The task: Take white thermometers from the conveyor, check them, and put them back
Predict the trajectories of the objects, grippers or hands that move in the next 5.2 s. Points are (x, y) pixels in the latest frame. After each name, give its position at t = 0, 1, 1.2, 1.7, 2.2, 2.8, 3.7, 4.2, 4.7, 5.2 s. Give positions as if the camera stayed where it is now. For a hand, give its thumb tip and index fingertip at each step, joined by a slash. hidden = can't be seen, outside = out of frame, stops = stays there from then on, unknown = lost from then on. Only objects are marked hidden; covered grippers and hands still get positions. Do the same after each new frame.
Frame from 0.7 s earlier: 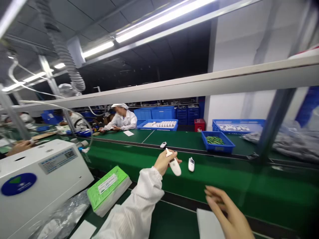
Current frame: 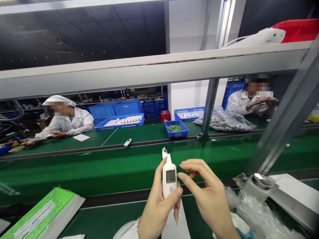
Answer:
white thermometer: (170, 179) (172, 182) (170, 182) (157, 173) (158, 175) (155, 220) outside (158, 228) (174, 232) (174, 234)
white backing sheet: (175, 227) (175, 227) (175, 227) (175, 227) (175, 227) outside outside outside stops
left hand: (180, 182)/(165, 158) (182, 188)/(166, 162) (182, 188)/(164, 163) (171, 176)/(153, 154) (169, 181)/(158, 158) outside/(156, 202) outside (173, 236)/(158, 210) (186, 235)/(171, 213) (186, 237)/(171, 214)
right hand: (182, 172)/(181, 171) (180, 172)/(180, 179) (180, 183)/(179, 190) (193, 214)/(195, 225) (276, 209)/(275, 213) (185, 237)/(192, 224) outside/(194, 232) outside outside outside

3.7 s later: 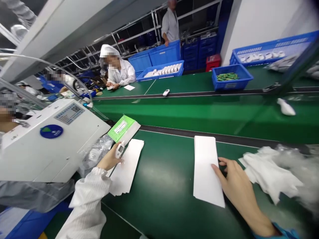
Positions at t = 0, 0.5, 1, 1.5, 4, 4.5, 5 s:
white thermometer: (120, 150) (188, 148) (200, 154) (200, 155) (228, 148) (233, 154) (233, 158)
left hand: (124, 158)/(122, 143) (201, 155)/(190, 140) (212, 158)/(200, 145) (210, 159)/(200, 145) unknown
right hand: (213, 165)/(217, 161) (219, 180)/(217, 175) (215, 173)/(212, 175) (216, 179)/(215, 183) (234, 141)/(240, 146) (227, 144)/(236, 124) (243, 134)/(231, 127)

